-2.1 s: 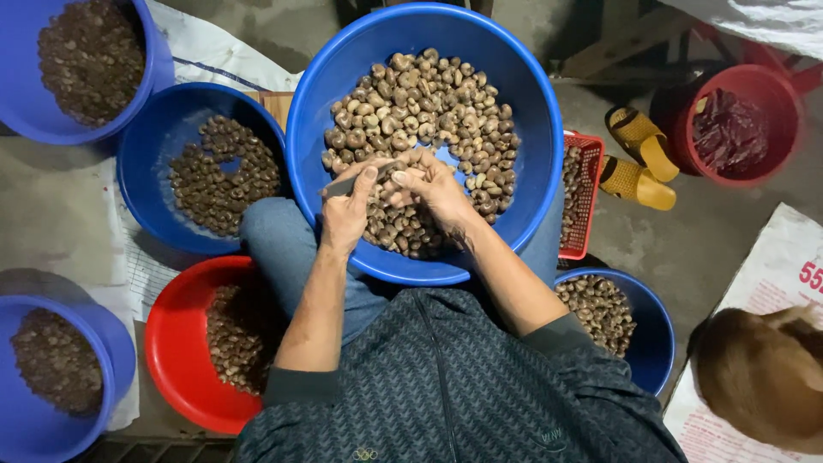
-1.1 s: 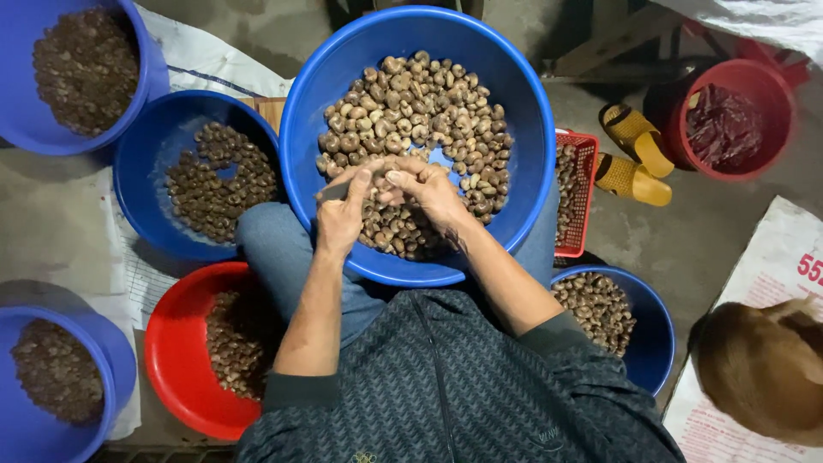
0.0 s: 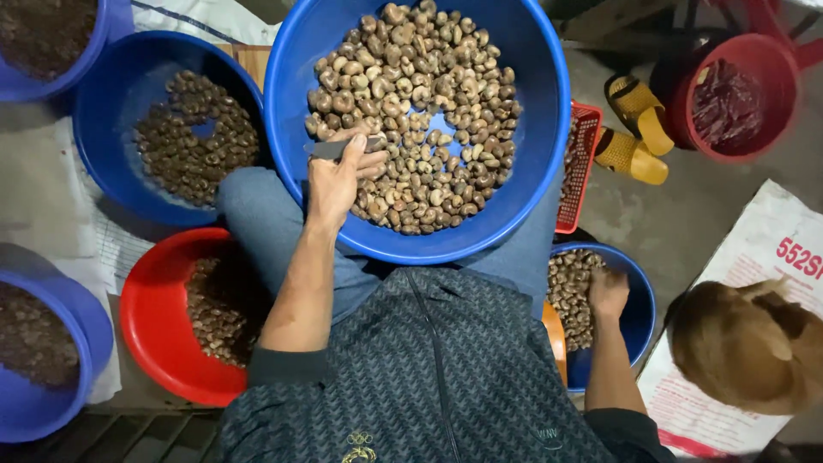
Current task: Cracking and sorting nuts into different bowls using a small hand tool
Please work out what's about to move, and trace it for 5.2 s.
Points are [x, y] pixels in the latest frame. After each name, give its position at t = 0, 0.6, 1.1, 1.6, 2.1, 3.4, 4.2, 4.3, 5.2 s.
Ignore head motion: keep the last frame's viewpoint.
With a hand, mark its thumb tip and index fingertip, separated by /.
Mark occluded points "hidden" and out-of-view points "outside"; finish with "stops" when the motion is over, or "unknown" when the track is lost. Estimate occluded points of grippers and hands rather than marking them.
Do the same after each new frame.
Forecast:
right hand: [621, 269]/[604, 270] [401, 156]/[397, 135] [380, 155]/[386, 143] [384, 144]/[379, 117] [394, 137]/[383, 117] [384, 153]/[388, 126] [380, 150]/[378, 130] [382, 147]/[377, 126] [386, 145]/[379, 130]

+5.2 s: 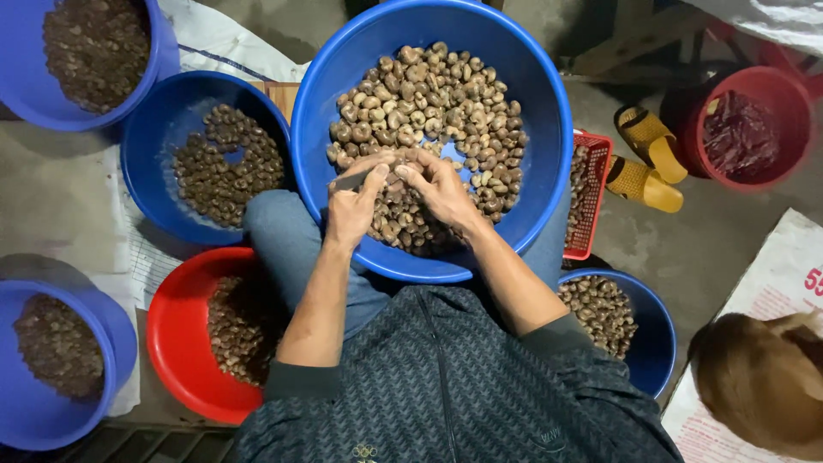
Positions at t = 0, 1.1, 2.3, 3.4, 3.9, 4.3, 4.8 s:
right hand: [400, 171]/[394, 158] [601, 266]/[609, 268] [446, 150]/[451, 140] [403, 185]/[402, 155] [404, 195]/[399, 165] [402, 199]/[397, 167] [404, 182]/[398, 155]

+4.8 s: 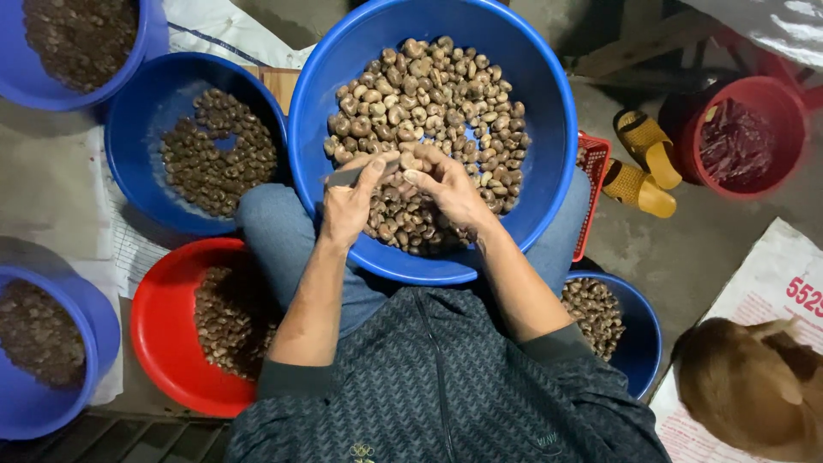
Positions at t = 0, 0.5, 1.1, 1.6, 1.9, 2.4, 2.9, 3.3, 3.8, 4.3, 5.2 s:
small gray metal blade: [352, 176] [356, 175] [356, 175] [355, 176] [351, 174] [347, 170] [338, 170] [335, 176] [343, 172] [360, 173] [354, 176]
left hand: [382, 162]/[395, 158] [388, 162]/[396, 158] [388, 160]/[396, 156] [390, 162]/[397, 157] [380, 158]/[389, 155] [370, 152]/[377, 149] [356, 149]/[369, 143] [368, 153]/[370, 149] [365, 153]/[377, 148] [384, 157]/[393, 155] [382, 158]/[396, 155]
right hand: [410, 174]/[404, 145] [407, 172]/[401, 151] [413, 162]/[396, 149] [412, 165]/[401, 144] [409, 171]/[399, 149] [626, 190]/[629, 178] [622, 258]/[634, 265] [417, 139]/[409, 116] [414, 154]/[406, 144] [405, 169]/[403, 143] [414, 160]/[402, 143]

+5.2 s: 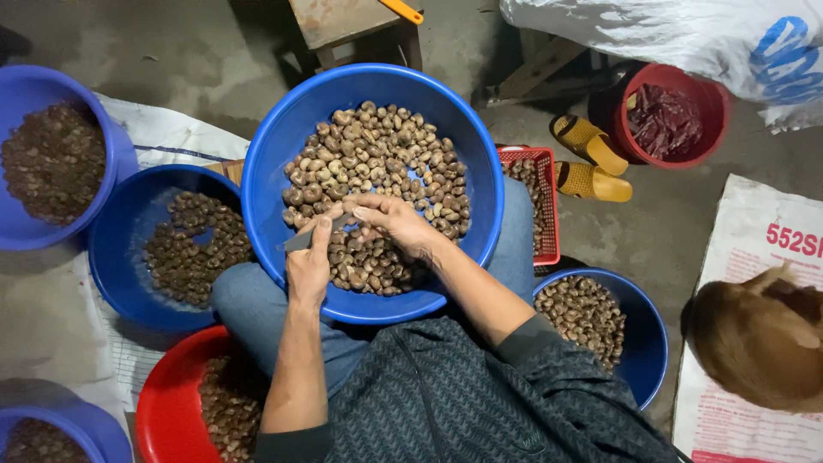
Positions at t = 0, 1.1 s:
right hand: [359, 210]/[348, 198] [353, 226]/[345, 205]

